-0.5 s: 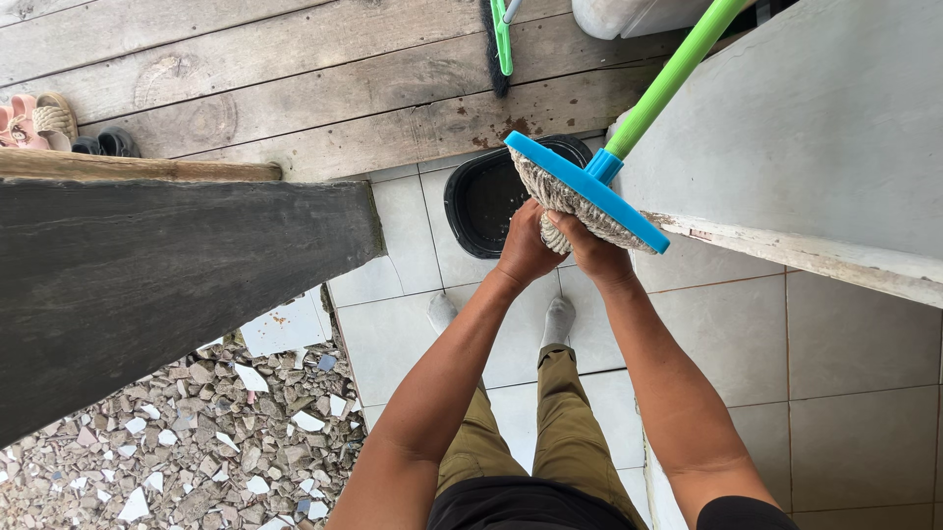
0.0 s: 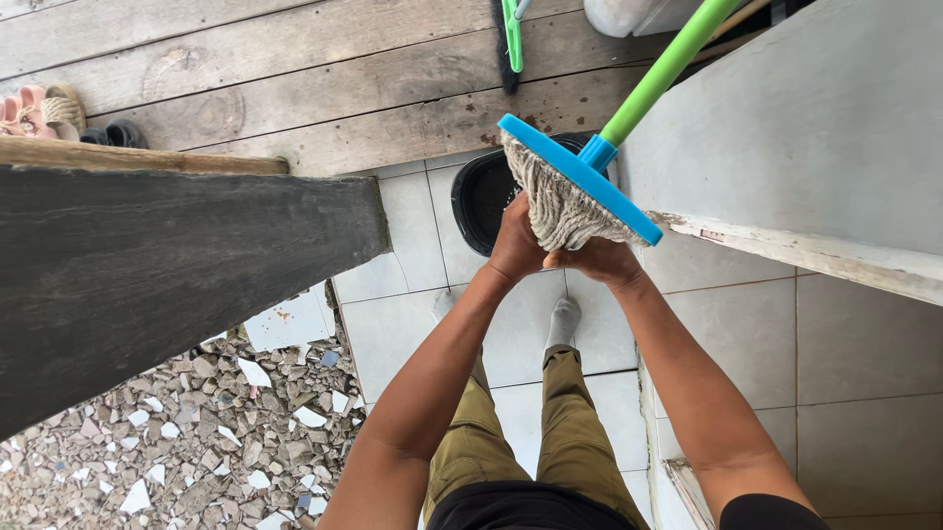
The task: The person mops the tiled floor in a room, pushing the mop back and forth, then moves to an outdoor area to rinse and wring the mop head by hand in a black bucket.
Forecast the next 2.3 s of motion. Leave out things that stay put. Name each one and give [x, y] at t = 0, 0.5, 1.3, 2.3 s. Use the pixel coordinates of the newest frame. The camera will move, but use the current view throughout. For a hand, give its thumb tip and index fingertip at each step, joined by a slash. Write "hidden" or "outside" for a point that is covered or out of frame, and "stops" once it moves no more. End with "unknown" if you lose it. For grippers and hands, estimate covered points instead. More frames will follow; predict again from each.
string mop with blue head and green handle: [589, 165] [591, 173] [610, 173] [613, 170]
left hand: [572, 233]/[565, 199] [572, 241]/[565, 212] [578, 240]/[575, 199] [591, 266]/[597, 215]
right hand: [547, 263]/[549, 208] [537, 227]/[538, 204] [551, 215]/[551, 197] [580, 205]/[562, 160]

